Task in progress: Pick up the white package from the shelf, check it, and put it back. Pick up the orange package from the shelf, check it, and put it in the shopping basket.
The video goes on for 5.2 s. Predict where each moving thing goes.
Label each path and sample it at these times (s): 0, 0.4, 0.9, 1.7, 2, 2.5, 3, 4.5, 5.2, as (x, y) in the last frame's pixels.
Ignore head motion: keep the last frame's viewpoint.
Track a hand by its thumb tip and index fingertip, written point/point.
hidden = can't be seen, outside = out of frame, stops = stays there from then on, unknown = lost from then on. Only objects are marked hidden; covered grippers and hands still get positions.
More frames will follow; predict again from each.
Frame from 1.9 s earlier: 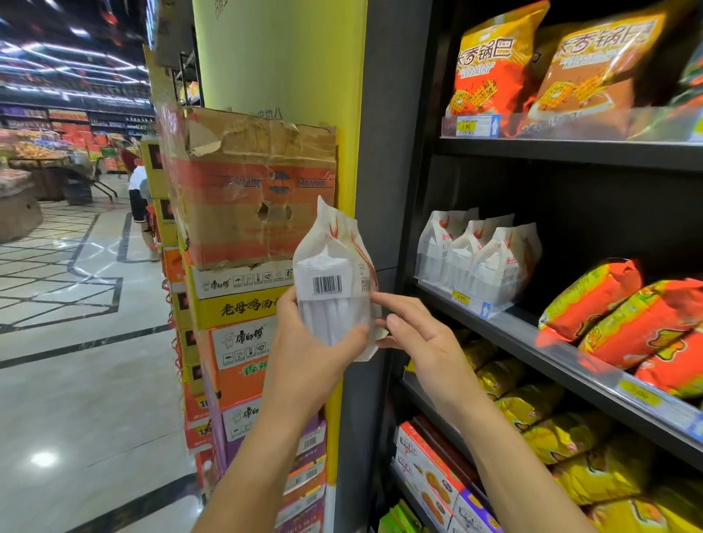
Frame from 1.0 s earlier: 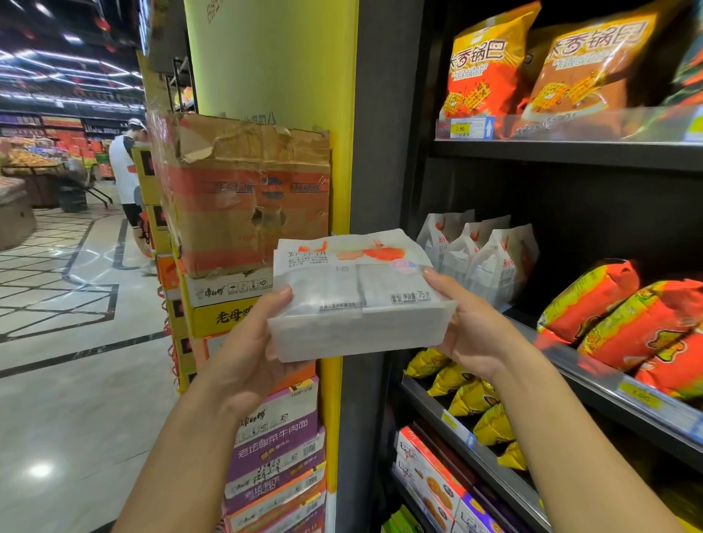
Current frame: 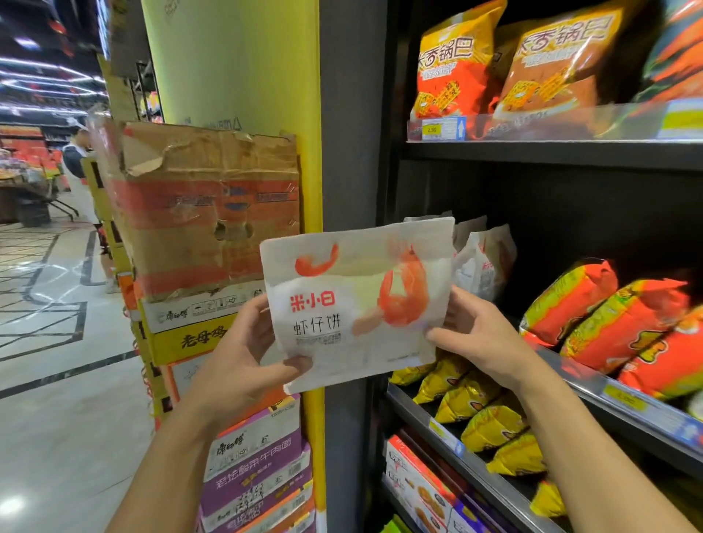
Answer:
white shrimp cracker package: (360, 302) (417, 262) (485, 254) (514, 265) (511, 278) stops
orange potato stick bag: (568, 301) (568, 301) (557, 303) (560, 299) (559, 300) (577, 288) (588, 282) (423, 433) (366, 457)
left hand: (315, 369)/(294, 296) (393, 311)/(372, 260) (486, 291)/(452, 250) (526, 294)/(488, 260) (525, 307)/(489, 274) (573, 304)/(544, 264) (576, 303)/(567, 271) (311, 363)/(361, 377) (341, 407)/(363, 427)
right hand: (422, 332)/(414, 292) (493, 269)/(495, 237) (568, 293)/(572, 270) (568, 291)/(572, 265) (567, 290)/(572, 265) (605, 286)/(621, 250) (630, 297)/(641, 270) (435, 418)/(417, 413) (450, 416)/(397, 423)

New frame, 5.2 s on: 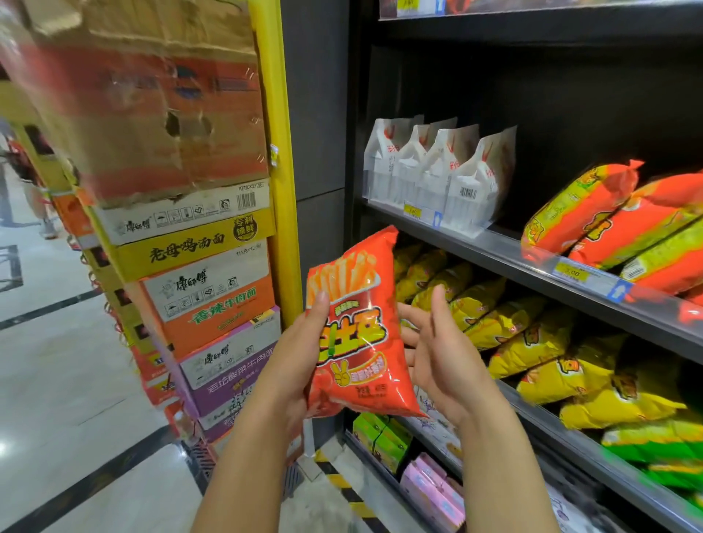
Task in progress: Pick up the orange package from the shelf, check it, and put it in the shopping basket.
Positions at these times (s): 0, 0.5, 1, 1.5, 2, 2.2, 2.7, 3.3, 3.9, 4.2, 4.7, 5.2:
orange potato stick bag: (357, 327) (355, 334) (394, 323) (374, 336) (367, 371) (369, 363) (388, 338) (337, 327) (352, 312) (370, 312) (368, 332) (370, 331)
left hand: (331, 288)/(350, 310) (331, 295)/(331, 301) (377, 370)/(356, 300) (355, 348)/(342, 308) (341, 318)/(356, 352) (347, 319)/(350, 338) (369, 330)/(352, 308) (332, 326)/(323, 307) (335, 341)/(324, 303) (338, 339)/(333, 306) (333, 336)/(333, 319) (331, 340)/(351, 332)
right hand: (431, 287)/(381, 304) (401, 299)/(362, 312) (389, 363)/(397, 319) (383, 348)/(380, 323) (379, 316)/(366, 350) (365, 310)/(359, 326) (382, 322)/(382, 314) (364, 321)/(376, 303) (372, 338)/(373, 310) (395, 324)/(376, 312) (387, 316)/(378, 315) (383, 326)/(385, 318)

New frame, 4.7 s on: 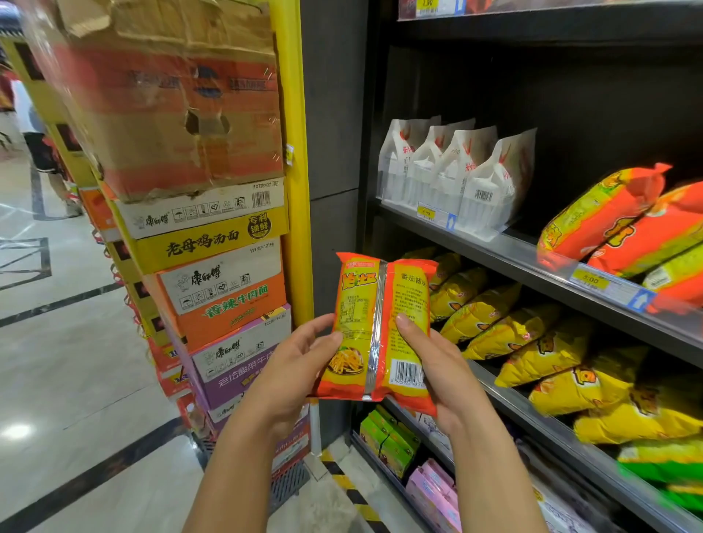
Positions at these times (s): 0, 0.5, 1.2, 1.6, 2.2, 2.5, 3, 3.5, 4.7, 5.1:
orange potato stick bag: (376, 332) (377, 331) (392, 299) (474, 204) (562, 148) (560, 163) (549, 178) (546, 187) stops
orange potato stick bag: (600, 215) (600, 215) (600, 215) (600, 215) (581, 226) (579, 228) (578, 228) (605, 213) (529, 262) (535, 319)
orange potato stick bag: (652, 233) (652, 233) (652, 233) (652, 233) (652, 233) (652, 233) (652, 233) (654, 231) (667, 230) (667, 230)
left hand: (340, 334)/(341, 318) (338, 339)/(358, 331) (375, 305)/(375, 288) (460, 216)/(455, 198) (553, 160)/(534, 140) (557, 181)/(533, 164) (550, 203)/(520, 179) (622, 228)/(590, 182) (515, 246)/(514, 234) (471, 265)/(498, 282)
right hand: (395, 317)/(386, 316) (390, 326)/(393, 319) (420, 306)/(412, 296) (523, 212)/(524, 199) (648, 232)/(628, 182) (652, 227)/(629, 179) (649, 223)/(631, 176) (688, 239)/outside (566, 226)/(546, 233) (589, 292)/(540, 299)

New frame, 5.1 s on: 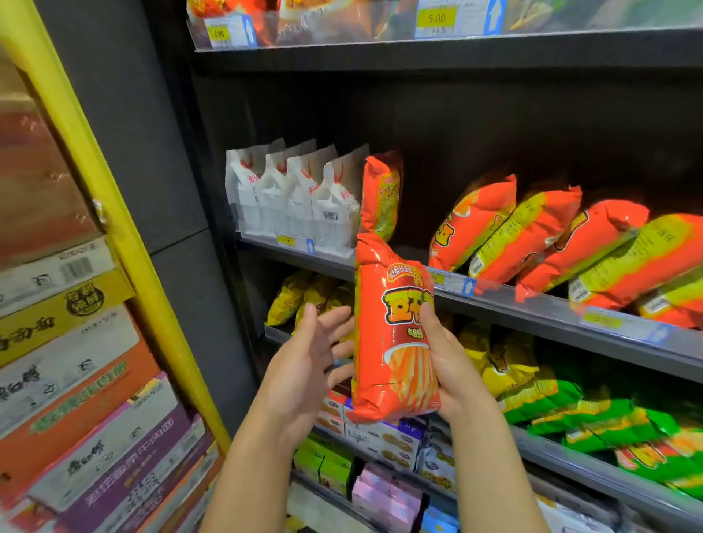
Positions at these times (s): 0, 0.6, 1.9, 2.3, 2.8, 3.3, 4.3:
orange potato stick bag: (393, 330) (417, 370) (444, 360) (440, 374) (442, 362) (419, 341) (442, 343)
left hand: (312, 305)/(348, 309) (413, 339)/(413, 351) (437, 382)/(418, 345) (430, 348)/(414, 359) (438, 352)/(399, 334) (473, 349)/(426, 318) (438, 370)/(438, 338)
right hand: (416, 305)/(391, 312) (465, 333)/(434, 343) (482, 373)/(466, 351) (481, 344)/(454, 361) (479, 348)/(450, 349) (482, 340)/(455, 324) (480, 381)/(468, 343)

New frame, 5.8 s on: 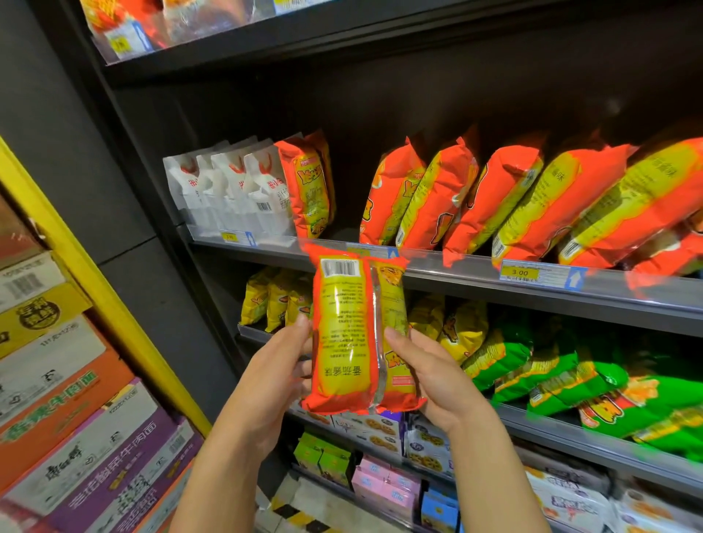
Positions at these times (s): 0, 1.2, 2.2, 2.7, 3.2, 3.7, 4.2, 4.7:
orange potato stick bag: (358, 327) (339, 292) (339, 149) (341, 175) stops
orange potato stick bag: (391, 193) (391, 193) (378, 189) (379, 188) (384, 164) (383, 138) (352, 177) (356, 268)
left hand: (309, 312)/(337, 323) (339, 327)/(318, 292) (346, 180)/(311, 157) (355, 207)/(317, 189) (403, 194)/(352, 161) (377, 191)/(361, 161) (326, 210)/(328, 191) (312, 264)/(334, 256)
right hand: (382, 335)/(371, 327) (370, 295)/(360, 282) (418, 160)/(388, 136) (415, 163)/(389, 141) (417, 148)/(389, 131) (420, 135)/(414, 87) (387, 176)/(400, 166) (372, 248)/(367, 246)

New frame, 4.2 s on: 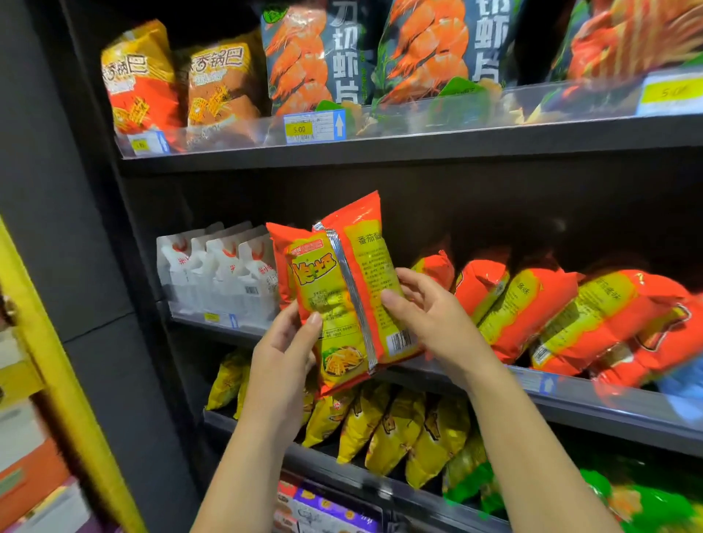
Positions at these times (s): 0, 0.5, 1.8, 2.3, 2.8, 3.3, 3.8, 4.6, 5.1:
orange potato stick bag: (348, 293) (348, 378) (357, 439) (375, 424) (360, 430) (338, 413) (344, 419) (353, 405) (354, 403)
left hand: (320, 315)/(321, 294) (301, 367)/(322, 355) (324, 411)/(328, 415) (280, 380)/(317, 393) (323, 377)/(340, 378) (298, 385)/(330, 395) (315, 380)/(315, 383) (325, 405)/(329, 384) (323, 418)/(324, 380)
right hand: (378, 288)/(387, 273) (362, 356)/(355, 346) (385, 404)/(360, 411) (397, 406)/(365, 405) (376, 412)/(366, 397) (385, 399)/(357, 400) (364, 419)/(343, 409) (382, 417)/(371, 402) (381, 431)/(372, 403)

